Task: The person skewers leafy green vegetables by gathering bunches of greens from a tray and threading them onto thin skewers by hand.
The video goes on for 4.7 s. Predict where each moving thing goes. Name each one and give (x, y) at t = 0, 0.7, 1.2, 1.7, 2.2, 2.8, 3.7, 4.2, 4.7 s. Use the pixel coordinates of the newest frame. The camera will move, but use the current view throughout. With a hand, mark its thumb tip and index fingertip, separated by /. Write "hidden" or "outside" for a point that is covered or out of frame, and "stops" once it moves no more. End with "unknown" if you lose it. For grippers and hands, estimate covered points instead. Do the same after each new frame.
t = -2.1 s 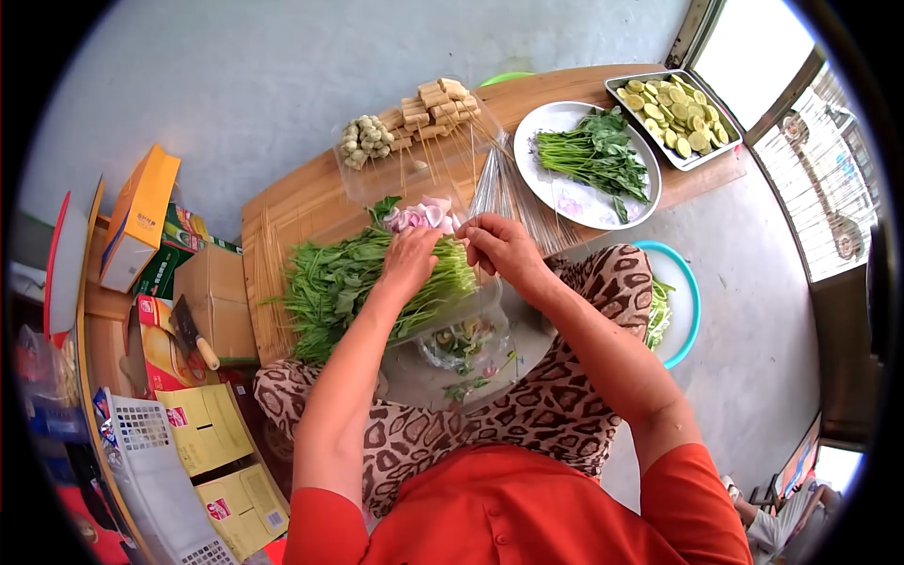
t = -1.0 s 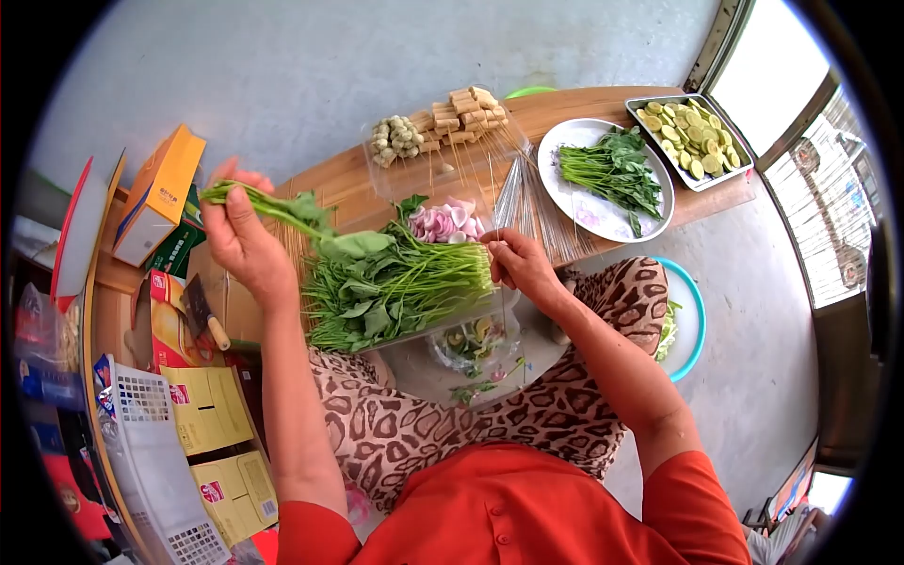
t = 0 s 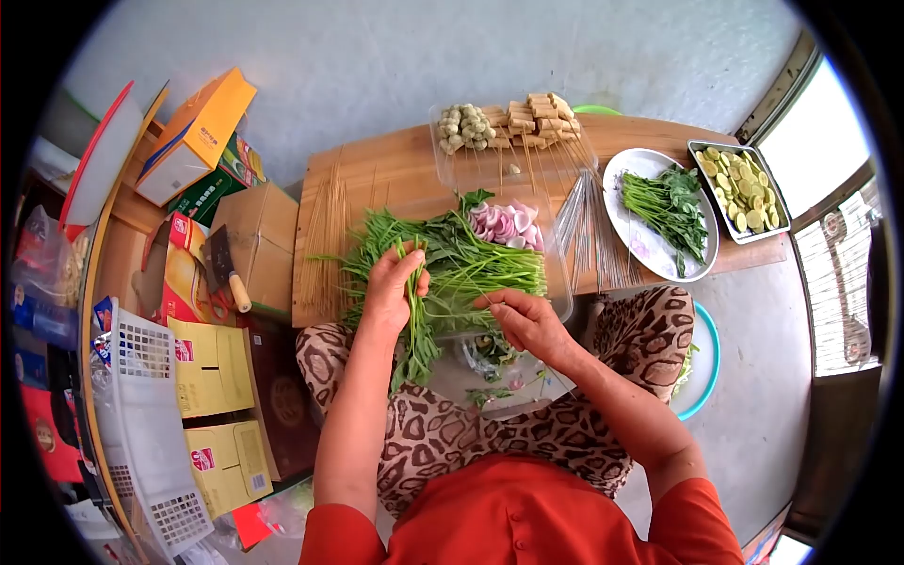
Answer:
thin metal skewer: (480, 305) (496, 301) (494, 309) (494, 310) (492, 313) (492, 315) (485, 300) (546, 271) (511, 335)
small bunch of leafy green stems: (417, 314) (426, 322) (431, 320) (433, 321) (428, 323) (428, 327) (431, 333) (417, 320) (428, 329)
left hand: (416, 253)/(417, 248) (437, 263)/(434, 260) (432, 257)/(436, 251) (435, 259)/(442, 255) (438, 265)/(445, 262) (446, 273)/(452, 273) (465, 290)/(473, 286) (388, 251)/(412, 249) (429, 269)/(438, 263)
right hand: (495, 309)/(480, 306) (502, 304)/(489, 308) (503, 312)/(487, 307) (503, 314)/(486, 310) (502, 315)/(486, 311) (500, 315)/(485, 314) (494, 314)/(481, 306) (550, 277)/(532, 274) (519, 342)/(502, 338)

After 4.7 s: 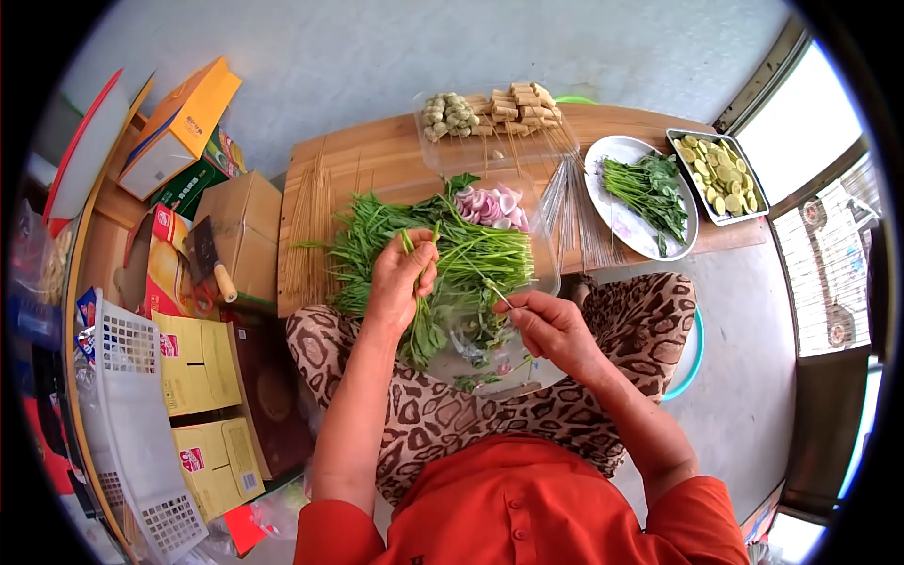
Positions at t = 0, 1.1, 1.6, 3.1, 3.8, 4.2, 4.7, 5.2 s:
thin metal skewer: (508, 304) (490, 298) (489, 290) (481, 303) (480, 307) stops
small bunch of leafy green stems: (422, 305) (415, 304) (418, 308) (408, 302) (406, 306) stops
left hand: (424, 243)/(432, 238) (420, 250)/(432, 244) (440, 257)/(449, 250) (415, 249)/(432, 248) (414, 251)/(431, 253) unknown
right hand: (517, 310)/(499, 307) (499, 307)/(484, 307) (499, 296)/(484, 296) (491, 308)/(475, 309) (495, 312)/(477, 312) unknown

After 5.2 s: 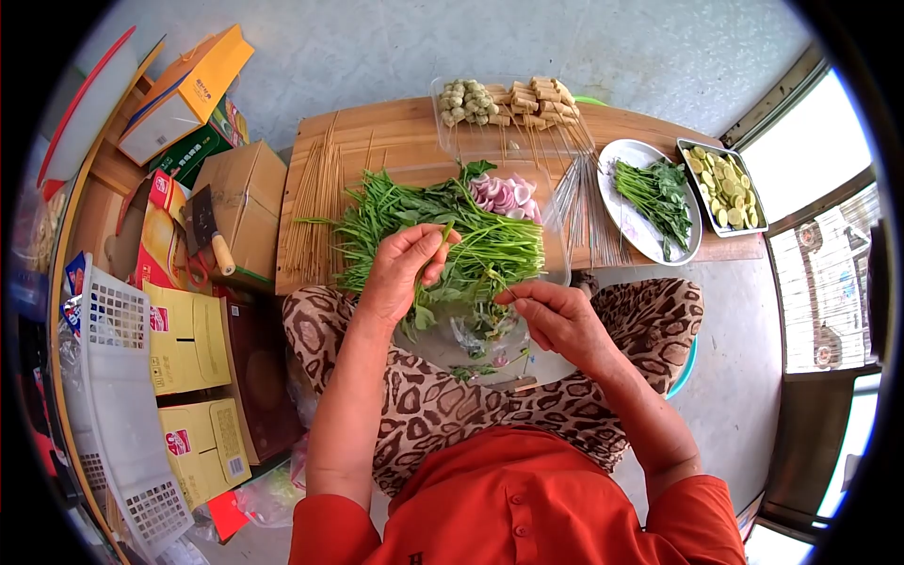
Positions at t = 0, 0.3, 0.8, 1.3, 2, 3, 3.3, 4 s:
thin metal skewer: (506, 298) (507, 299) (509, 301) (507, 300) (507, 302) (501, 301) (498, 301) (527, 305)
small bunch of leafy green stems: (422, 290) (422, 290) (423, 291) (422, 292) (421, 295) (418, 297) (420, 300) (505, 307)

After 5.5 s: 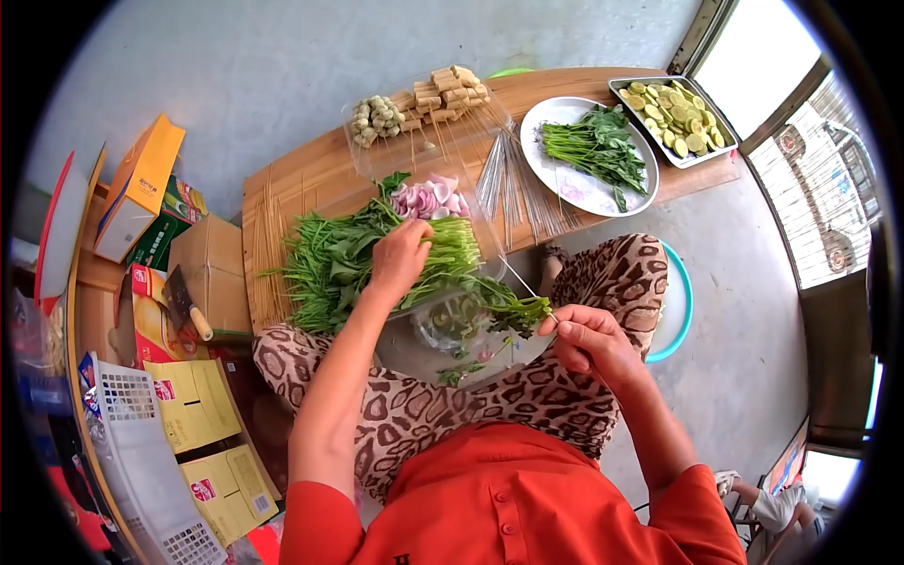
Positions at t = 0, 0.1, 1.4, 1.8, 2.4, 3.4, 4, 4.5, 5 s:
thin metal skewer: (545, 307) (552, 308) (549, 307) (530, 310) (446, 284) (402, 274) (409, 317) (407, 318) hidden
small bunch of leafy green stems: (511, 307) (514, 304) (511, 308) (492, 307) (411, 289) (392, 304) (388, 307) (387, 309) hidden
bunch of leafy green stems: (391, 243) (391, 243) (368, 242) (266, 235) (376, 303) (379, 319) (368, 310) stops
left hand: (426, 246)/(428, 232) (418, 240)/(419, 223) (398, 230)/(395, 222) (229, 186)/(239, 171) (369, 265)/(374, 256) (378, 283)/(387, 276) (349, 270)/(350, 262) stops
right hand: (563, 323)/(546, 334) (566, 320)/(547, 329) (563, 319)/(547, 331) (544, 319)/(528, 334) (433, 288)/(425, 285) (389, 280)/(391, 277) (419, 326)/(405, 326) (415, 322)/(404, 323) unknown

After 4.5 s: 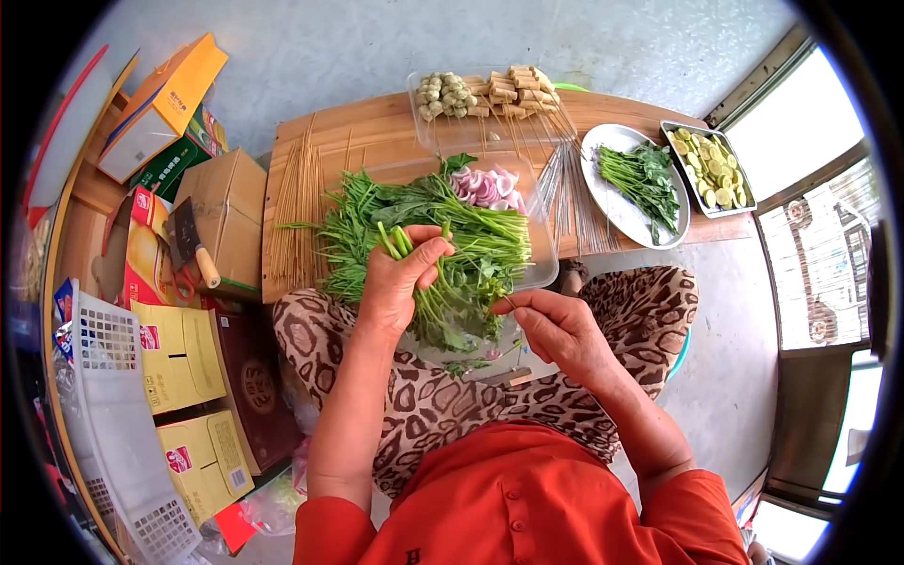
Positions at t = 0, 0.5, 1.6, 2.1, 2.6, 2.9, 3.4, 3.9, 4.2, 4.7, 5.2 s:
thin metal skewer: (508, 305) hidden (506, 298) (523, 271) (494, 265) (492, 266) (525, 271) (511, 306) (511, 308) (509, 310) (511, 291)
bunch of leafy green stems: (431, 290) (431, 291) (442, 306) (447, 307) (436, 321) (437, 324) (432, 309) (432, 300) (431, 301) (429, 302) (428, 312)
left hand: (442, 240)/(441, 234) (440, 240)/(440, 234) (472, 272)/(468, 262) (471, 263)/(481, 260) (483, 285)/(482, 282) (489, 301)/(485, 297) (455, 254)/(459, 249) (443, 243)/(449, 240) (442, 243)/(448, 240) (443, 248)/(446, 247) (473, 258)/(470, 255)

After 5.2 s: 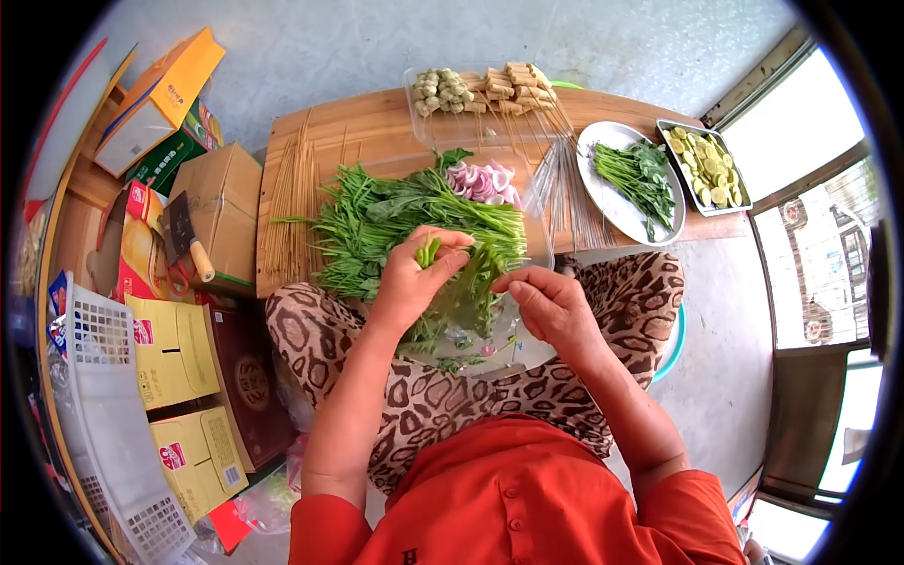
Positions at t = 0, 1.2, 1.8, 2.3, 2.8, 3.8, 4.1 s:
thin metal skewer: (507, 282) (519, 287) (516, 303) hidden hidden (513, 309) (508, 293)
left hand: (469, 249)/(466, 247) (441, 237)/(457, 235) stops
right hand: (513, 289)/(500, 292) (526, 298)/(510, 295) (523, 314)/(505, 312) unknown

